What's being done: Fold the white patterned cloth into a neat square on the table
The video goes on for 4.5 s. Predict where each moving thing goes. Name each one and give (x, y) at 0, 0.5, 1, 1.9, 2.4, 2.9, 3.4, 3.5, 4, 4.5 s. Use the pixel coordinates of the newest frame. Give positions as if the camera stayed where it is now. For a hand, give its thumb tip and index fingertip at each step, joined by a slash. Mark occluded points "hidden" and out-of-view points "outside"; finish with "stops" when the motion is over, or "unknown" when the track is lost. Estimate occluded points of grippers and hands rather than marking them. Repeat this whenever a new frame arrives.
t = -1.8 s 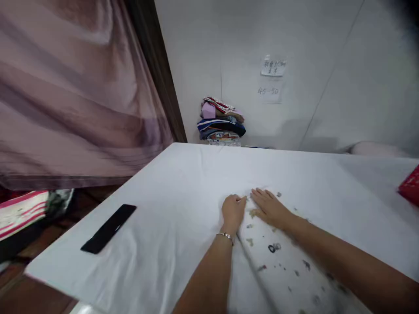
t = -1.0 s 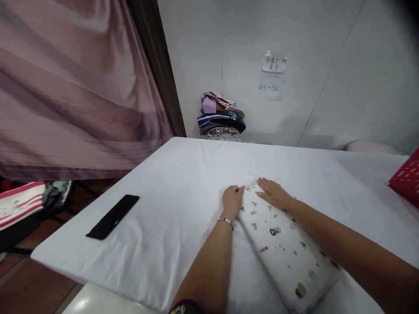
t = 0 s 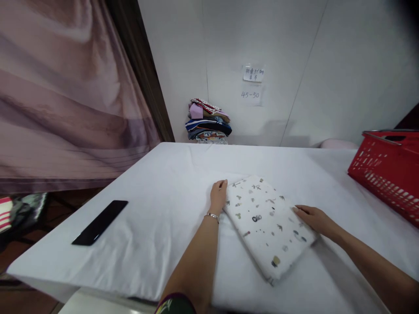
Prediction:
white patterned cloth: (266, 223) (263, 220) (239, 204) (234, 198) stops
left hand: (226, 181)/(226, 182) (239, 209)/(224, 205) (219, 182)/(211, 174) (214, 183)/(214, 175) (255, 216)/(254, 214) (274, 212)/(271, 212) stops
right hand: (294, 207)/(291, 210) (291, 209)/(296, 217) (255, 238)/(256, 241) (266, 203)/(265, 194) (281, 207)/(278, 210) (278, 213)/(277, 217) (277, 212)/(277, 217) (277, 212)/(277, 217) (279, 211)/(281, 217) (277, 215)/(282, 222)

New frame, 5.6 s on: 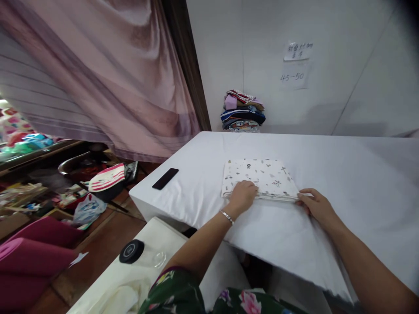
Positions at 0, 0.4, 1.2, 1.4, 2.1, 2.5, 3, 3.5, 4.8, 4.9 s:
left hand: (257, 192)/(259, 192) (242, 193)/(244, 195) (242, 194)/(245, 192) (244, 197)/(246, 192) (262, 193)/(269, 192) (269, 192)/(273, 194) (280, 195)/(284, 196) (260, 196)/(265, 195) (224, 197)/(227, 189) (225, 196)/(226, 188)
right hand: (297, 194)/(298, 194) (298, 195)/(298, 186) (300, 196)/(295, 192) (299, 195)/(295, 192) (298, 193)/(294, 192) (298, 193)/(294, 192) (298, 192)/(293, 192) (297, 195)/(295, 194) (293, 194)/(298, 202) (293, 195)/(298, 201)

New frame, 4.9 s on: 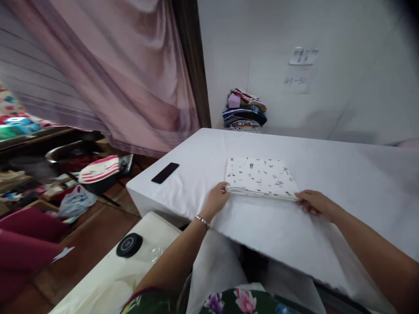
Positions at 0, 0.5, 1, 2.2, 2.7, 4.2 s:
left hand: (228, 193)/(228, 184) (232, 183)/(228, 176) (228, 173)/(225, 164) (228, 185)/(224, 178) (231, 186)/(226, 177) (231, 187)/(224, 177)
right hand: (294, 194)/(299, 201) (294, 193)/(300, 196) (296, 177)/(299, 180) (285, 190)/(288, 193) (293, 191)/(297, 190) (293, 193)/(295, 186)

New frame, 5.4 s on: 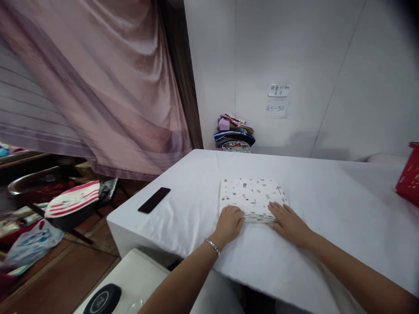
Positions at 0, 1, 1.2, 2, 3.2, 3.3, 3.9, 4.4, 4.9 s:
left hand: (243, 219)/(246, 218) (260, 210)/(256, 202) (247, 197)/(240, 188) (241, 212)/(242, 212) (237, 216)/(238, 215) (236, 216)/(237, 214) (226, 216)/(230, 216) (242, 212)/(243, 209) (248, 219)/(250, 212)
right hand: (270, 222)/(266, 205) (264, 196)/(265, 187) (264, 197)/(266, 187) (269, 212)/(264, 210) (270, 216)/(265, 214) (270, 216)/(265, 214) (270, 216)/(265, 214) (282, 206)/(276, 203) (287, 202)/(291, 210)

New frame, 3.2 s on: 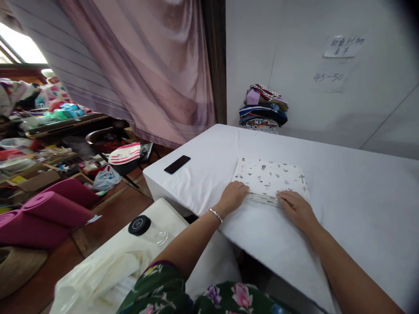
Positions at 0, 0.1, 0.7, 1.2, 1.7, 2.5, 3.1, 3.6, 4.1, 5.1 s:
left hand: (246, 193)/(248, 192) (245, 192)/(246, 191) (235, 190)/(239, 191) (252, 190)/(253, 187) (257, 197)/(260, 192) (255, 197)/(260, 192) (254, 198)/(258, 190) (252, 198)/(257, 190) (266, 179)/(265, 176) (274, 178)/(274, 169)
right hand: (281, 200)/(276, 197) (281, 200)/(276, 197) (281, 200)/(277, 197) (297, 194)/(292, 189) (305, 192)/(308, 200) (303, 184)/(304, 191) (299, 183)/(302, 187) (303, 185)/(303, 188) (301, 180)/(300, 186) (295, 170)/(297, 175)

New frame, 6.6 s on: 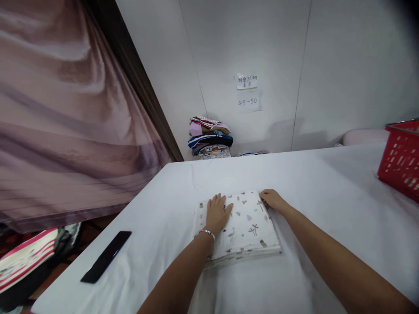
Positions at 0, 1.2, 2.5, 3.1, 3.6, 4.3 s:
white patterned cloth: (236, 224) (235, 224) (234, 224) (235, 224) (234, 226) (210, 230)
left hand: (230, 205)/(225, 197) (230, 205)/(228, 199) (230, 204)/(228, 199) (217, 208)/(214, 202) (205, 216)/(197, 212) (231, 218)/(229, 210)
right hand: (260, 196)/(261, 200) (260, 199)/(260, 204) (263, 212)/(269, 217) (260, 205)/(265, 210) (257, 204)/(262, 206) (255, 213)/(249, 210)

